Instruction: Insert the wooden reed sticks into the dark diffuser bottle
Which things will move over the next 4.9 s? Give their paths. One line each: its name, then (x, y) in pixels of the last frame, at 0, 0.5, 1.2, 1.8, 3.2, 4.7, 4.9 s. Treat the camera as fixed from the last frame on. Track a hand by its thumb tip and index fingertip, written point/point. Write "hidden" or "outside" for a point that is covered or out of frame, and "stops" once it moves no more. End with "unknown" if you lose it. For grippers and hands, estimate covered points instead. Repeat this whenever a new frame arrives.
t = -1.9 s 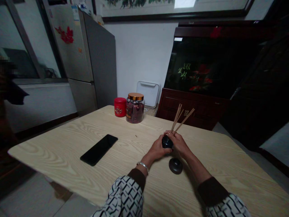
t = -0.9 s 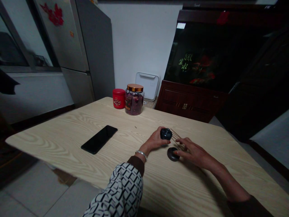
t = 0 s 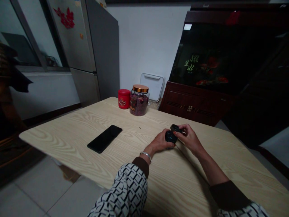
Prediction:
dark glass diffuser bottle: (170, 139) (171, 139) (171, 139) (171, 138) (170, 139) (187, 151) (187, 151)
round dark brown lid: (177, 129) (176, 129) (175, 129) (175, 130) (174, 130) (192, 138) (192, 138)
left hand: (176, 146)/(173, 133) (175, 147)/(173, 134) (176, 147)/(173, 134) (176, 147)/(173, 134) (175, 146)/(172, 134) (185, 62)/(177, 103) (173, 86)/(171, 119)
right hand: (175, 131)/(180, 129) (171, 132)/(176, 128) (172, 132)/(176, 128) (172, 133)/(174, 124) (170, 130)/(177, 126) outside/(250, 109) (259, 94)/(231, 126)

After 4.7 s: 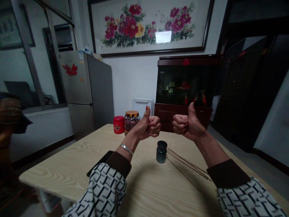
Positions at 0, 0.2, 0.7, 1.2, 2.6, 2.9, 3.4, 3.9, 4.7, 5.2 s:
round dark brown lid: (162, 145) (162, 145) (162, 145) (160, 143) (160, 142) (160, 142) (165, 138) (166, 170) stops
wooden reed stick: hidden hidden hidden hidden hidden hidden hidden (183, 175) (174, 164) (175, 129)
left hand: (148, 105)/(150, 125) (146, 115)/(149, 135) (150, 124)/(150, 141) (166, 156)/(161, 146) stops
right hand: (191, 102)/(185, 122) (188, 114)/(183, 133) (185, 122)/(181, 139) (156, 145)/(163, 142) (160, 146)/(162, 140) (158, 148)/(159, 139) (163, 140)/(166, 135) (164, 173)/(168, 167) (179, 167)/(178, 168) (174, 133)/(175, 133)

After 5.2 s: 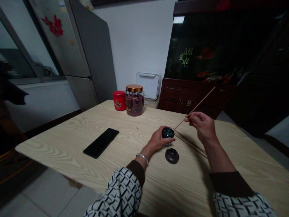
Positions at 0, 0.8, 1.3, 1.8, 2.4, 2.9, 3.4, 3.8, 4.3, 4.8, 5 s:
wooden reed stick: (194, 109) (176, 113) (176, 113) (176, 113) (176, 113) (176, 113) hidden hidden hidden hidden hidden
wooden reed stick: hidden hidden (188, 141) (195, 123) (196, 106) (178, 109) hidden hidden hidden hidden hidden
wooden reed stick: hidden hidden hidden hidden hidden hidden (187, 143) (187, 143) (189, 136) (204, 108) (197, 109)
right hand: (190, 115)/(191, 116) (174, 124)/(175, 125) (191, 143)/(191, 142) (194, 122)/(195, 123) (190, 111)/(192, 111) (180, 124)/(181, 126) (189, 144)/(190, 144) (189, 144)/(189, 144) (190, 137)/(193, 139) (204, 107)/(205, 110) (196, 109)/(197, 111)

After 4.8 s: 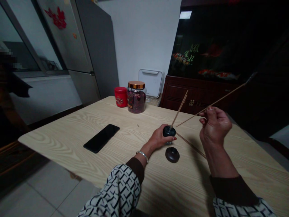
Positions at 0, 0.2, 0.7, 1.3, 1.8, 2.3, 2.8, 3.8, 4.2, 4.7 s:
wooden reed stick: (209, 107) (201, 108) (179, 109) hidden hidden hidden hidden hidden hidden hidden
wooden reed stick: hidden hidden hidden (187, 141) (214, 108) (206, 105) (184, 105) hidden hidden hidden
wooden reed stick: hidden hidden hidden hidden hidden hidden hidden (185, 137) (211, 109) (199, 108)
right hand: (209, 106)/(209, 109) (200, 108)/(201, 110) (182, 121)/(183, 124) (188, 142)/(189, 142) (212, 107)/(214, 109) (201, 107)/(204, 108) (178, 122)/(179, 123) (188, 139)/(188, 139) (213, 106)/(217, 107) (197, 109)/(201, 109)

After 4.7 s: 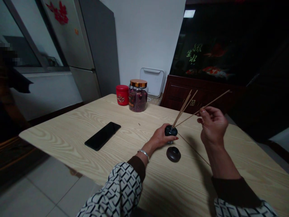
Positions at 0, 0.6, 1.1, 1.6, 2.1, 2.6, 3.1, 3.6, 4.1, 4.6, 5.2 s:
dark glass diffuser bottle: (171, 133) (171, 133) (171, 133) (171, 133) (171, 133) (170, 132) (172, 120) stops
bunch of wooden reed sticks: hidden hidden hidden hidden hidden (184, 107) (184, 99) stops
wooden reed stick: (202, 108) (190, 107) (190, 107) hidden hidden hidden hidden hidden hidden hidden hidden
wooden reed stick: (196, 151) (188, 143) (191, 134) (218, 102) (185, 112) hidden hidden hidden hidden hidden hidden
left hand: (178, 139)/(172, 126) (178, 139)/(172, 127) (179, 139)/(172, 127) (178, 139)/(172, 127) (178, 139)/(172, 127) (176, 145)/(167, 120) (166, 133)/(164, 122) (171, 131)/(167, 135) (199, 76)/(185, 105) unknown
right hand: (200, 109)/(204, 109) (191, 142)/(191, 142) (191, 135)/(192, 136) (210, 106)/(211, 108) (181, 117)/(182, 119) (169, 136)/(171, 128) (171, 120)/(172, 116) (187, 127)/(188, 141) (270, 73)/(237, 108) unknown

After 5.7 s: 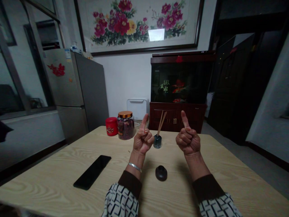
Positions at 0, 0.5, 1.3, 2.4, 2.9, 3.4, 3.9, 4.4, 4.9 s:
dark glass diffuser bottle: (157, 141) (157, 141) (156, 153) stops
round dark brown lid: (161, 173) (161, 173) (161, 173) (161, 173) (163, 143) (157, 144) stops
bunch of wooden reed sticks: (162, 122) (162, 122) (161, 130) (165, 155) (158, 161) stops
left hand: (147, 133)/(146, 116) (149, 148)/(148, 146) (159, 159)/(154, 144) (160, 160)/(157, 147) stops
right hand: (186, 129)/(182, 113) (161, 141)/(163, 138) (155, 148)/(155, 144) (170, 164)/(170, 158) (159, 146)/(161, 137) (155, 145)/(160, 143) (154, 146)/(157, 143) (155, 143)/(154, 138) (153, 147)/(154, 142)

